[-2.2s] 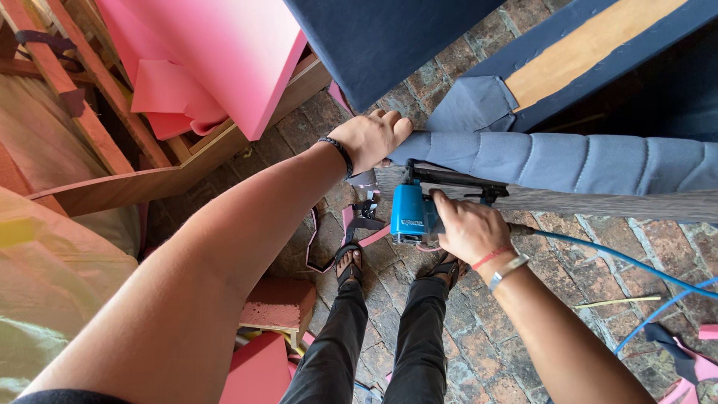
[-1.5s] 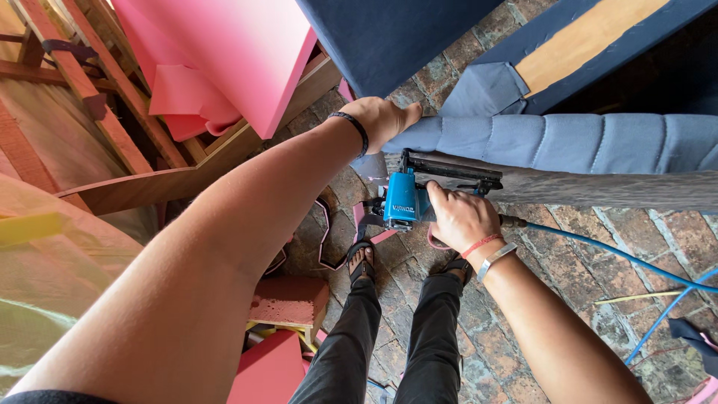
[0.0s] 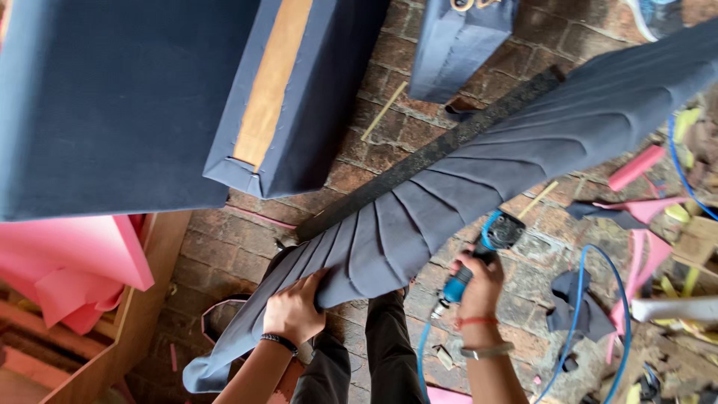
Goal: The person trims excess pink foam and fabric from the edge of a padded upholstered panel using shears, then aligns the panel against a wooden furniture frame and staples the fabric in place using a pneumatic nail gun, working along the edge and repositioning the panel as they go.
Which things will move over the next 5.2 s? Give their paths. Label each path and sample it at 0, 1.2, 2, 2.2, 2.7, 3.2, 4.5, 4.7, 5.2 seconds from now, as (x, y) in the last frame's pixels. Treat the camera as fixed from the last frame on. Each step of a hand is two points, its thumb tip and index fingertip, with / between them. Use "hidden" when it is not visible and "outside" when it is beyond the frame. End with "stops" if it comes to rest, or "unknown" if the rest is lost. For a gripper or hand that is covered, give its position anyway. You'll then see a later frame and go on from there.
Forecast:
blue pneumatic staple gun: (482, 254) (273, 98) (281, 100) (281, 100) (281, 100) (281, 100) (433, 233) (373, 242) (336, 228)
quilted grey-blue upholstered panel: (449, 191) (404, 199) (389, 215) (395, 216) (413, 200) (420, 175) (399, 155) (383, 165) (386, 170)
left hand: (318, 304)/(324, 266) (303, 284)/(312, 249) (325, 269)/(316, 252) (315, 260)/(309, 254) (370, 234)/(378, 212) (351, 240)/(384, 220) (328, 182)/(358, 165) (322, 181)/(348, 166) (321, 185)/(347, 167)
right hand: (463, 251)/(470, 246) (294, 113)/(276, 93) (430, 220)/(417, 225) (431, 232)/(411, 232) (412, 215)/(392, 207) (404, 196)/(422, 192) (408, 232)/(418, 219) (356, 246)/(365, 228) (322, 232)/(329, 222)

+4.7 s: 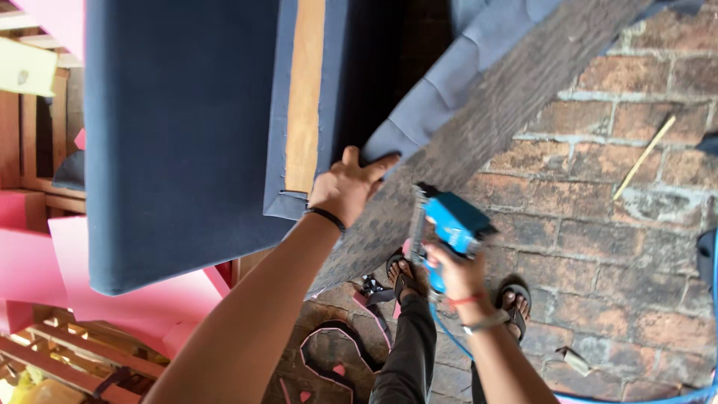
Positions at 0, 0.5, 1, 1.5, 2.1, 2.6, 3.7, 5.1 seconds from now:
blue pneumatic staple gun: (449, 236) (403, 231) (460, 195) (473, 174) (463, 169) (449, 185) (413, 225) (405, 230)
quilted grey-blue upholstered panel: (438, 146) (443, 150) (469, 119) (493, 96) (500, 96) (489, 106) (457, 130) (437, 143)
left hand: (375, 182)/(398, 158) (374, 187)/(397, 159) (413, 108)/(419, 107) (433, 123)/(456, 67) (424, 134)/(451, 71) (416, 155)/(439, 88) (372, 211)/(383, 140) (346, 214)/(343, 177)
right hand: (431, 245)/(436, 222) (390, 238)/(394, 225) (444, 207)/(443, 185) (458, 179)/(457, 158) (451, 170)/(446, 157) (435, 191)/(434, 176) (402, 232)/(403, 215) (389, 238)/(391, 218)

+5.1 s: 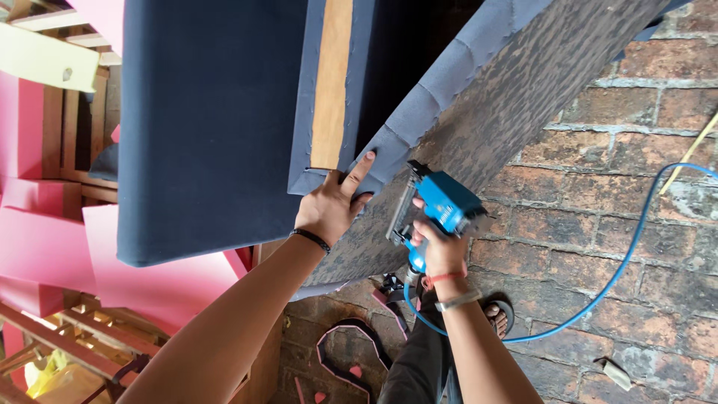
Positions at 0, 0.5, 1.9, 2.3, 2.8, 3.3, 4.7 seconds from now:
blue pneumatic staple gun: (433, 217) (409, 231) (374, 267) (369, 282) (503, 367) outside hidden
quilted grey-blue upholstered panel: (471, 118) (459, 128) (429, 173) (426, 174) (465, 186) (668, 136) hidden
left hand: (371, 197)/(369, 154) (369, 203)/(367, 151) (342, 249)/(352, 196) (325, 262)/(335, 216) (363, 271)/(383, 235) (449, 292)/(500, 256) unknown
right hand: (415, 224)/(418, 204) (394, 233)/(396, 220) (360, 274)/(363, 259) (356, 287)/(363, 268) (482, 366)/(485, 339) outside unknown

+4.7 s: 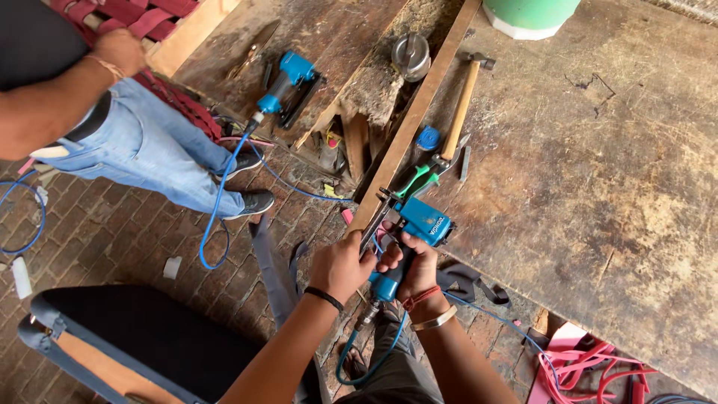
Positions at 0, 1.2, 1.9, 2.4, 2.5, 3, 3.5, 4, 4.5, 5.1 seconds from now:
blue pneumatic staple gun: (404, 241) (306, 225) (180, 273) (109, 321) (90, 343) (95, 365) (149, 330) (155, 335) (154, 362) outside
left hand: (374, 256)/(359, 243) (283, 292)/(277, 279) (200, 333)/(189, 326) (60, 378)/(104, 351) (44, 399)/(92, 364) outside outside outside/(148, 403) outside outside
right hand: (409, 233)/(388, 226) (335, 192)/(326, 186) (212, 233)/(199, 217) (104, 306)/(114, 312) (84, 343)/(88, 350) (87, 377)/(69, 375) (138, 343)/(128, 337) (143, 349)/(135, 336) (140, 375)/(134, 362) outside

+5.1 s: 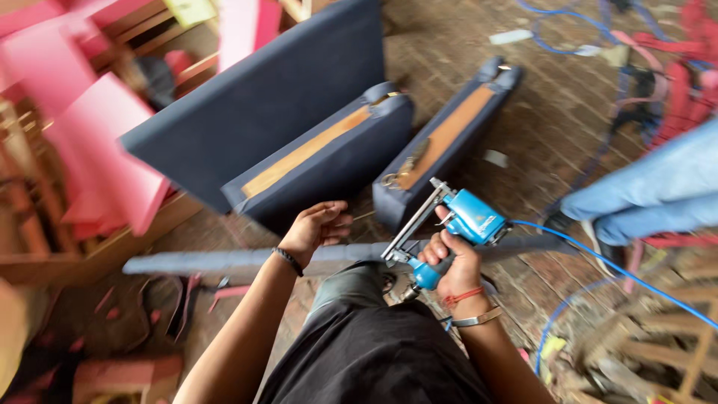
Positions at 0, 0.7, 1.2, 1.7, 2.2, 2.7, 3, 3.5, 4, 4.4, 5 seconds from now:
blue pneumatic staple gun: (449, 233) (415, 231) (432, 238) (461, 270) (509, 327) (456, 330) (449, 309) (449, 309) (413, 308) (436, 286) (418, 306)
quilted grey-blue upholstered panel: (348, 256) (348, 256) (348, 256) (348, 256) (385, 250) (378, 277) (380, 298) (381, 285) (383, 260) (393, 271) (395, 270)
left hand: (331, 208)/(342, 204) (234, 188)/(225, 166) (296, 186)/(296, 218) (360, 228)/(353, 252) (387, 259)/(383, 258) (380, 275)/(379, 252) (381, 295)/(382, 274) (376, 288)/(376, 266) (376, 249)/(378, 233) (406, 246)/(409, 255) (421, 264)/(438, 264)
right hand: (446, 232)/(437, 210) (410, 233)/(402, 213) (426, 240)/(418, 217) (457, 271)/(452, 244) (516, 321)/(513, 302) (458, 324)/(451, 327) (450, 295)/(445, 296) (437, 289)/(441, 291) (406, 295)/(405, 295) (422, 266)/(426, 274) (408, 291)/(410, 295)

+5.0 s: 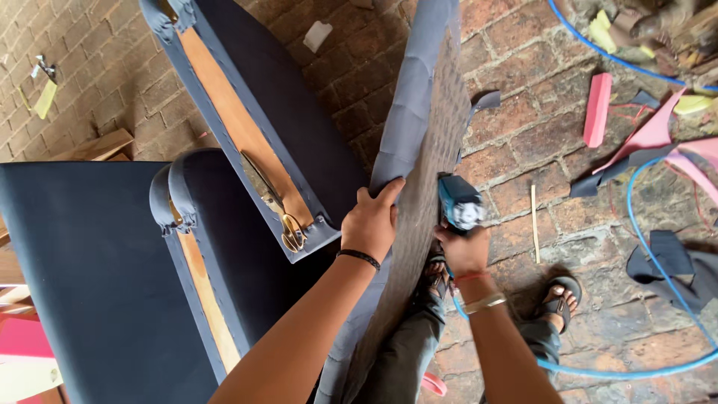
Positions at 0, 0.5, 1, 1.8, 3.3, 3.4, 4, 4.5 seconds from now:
blue pneumatic staple gun: (458, 215) (425, 237) (433, 210) (452, 177) (420, 166) (417, 170) (400, 204) (407, 212)
quilted grey-blue upholstered panel: (404, 213) (391, 231) (391, 198) (393, 181) (378, 209) (378, 213) (371, 204) (370, 203)
left hand: (392, 207)/(399, 179) (386, 212)/(391, 179) (383, 134)/(375, 105) (387, 133)/(386, 94) (377, 149)/(356, 91) (377, 151)/(355, 91) (359, 206)/(351, 147) (364, 213)/(360, 155)
right hand: (432, 225)/(439, 222) (417, 252)/(412, 239) (429, 223)/(423, 205) (438, 180)/(436, 171) (412, 172)/(407, 165) (411, 177)/(405, 171) (391, 213)/(390, 203) (396, 218)/(391, 208)

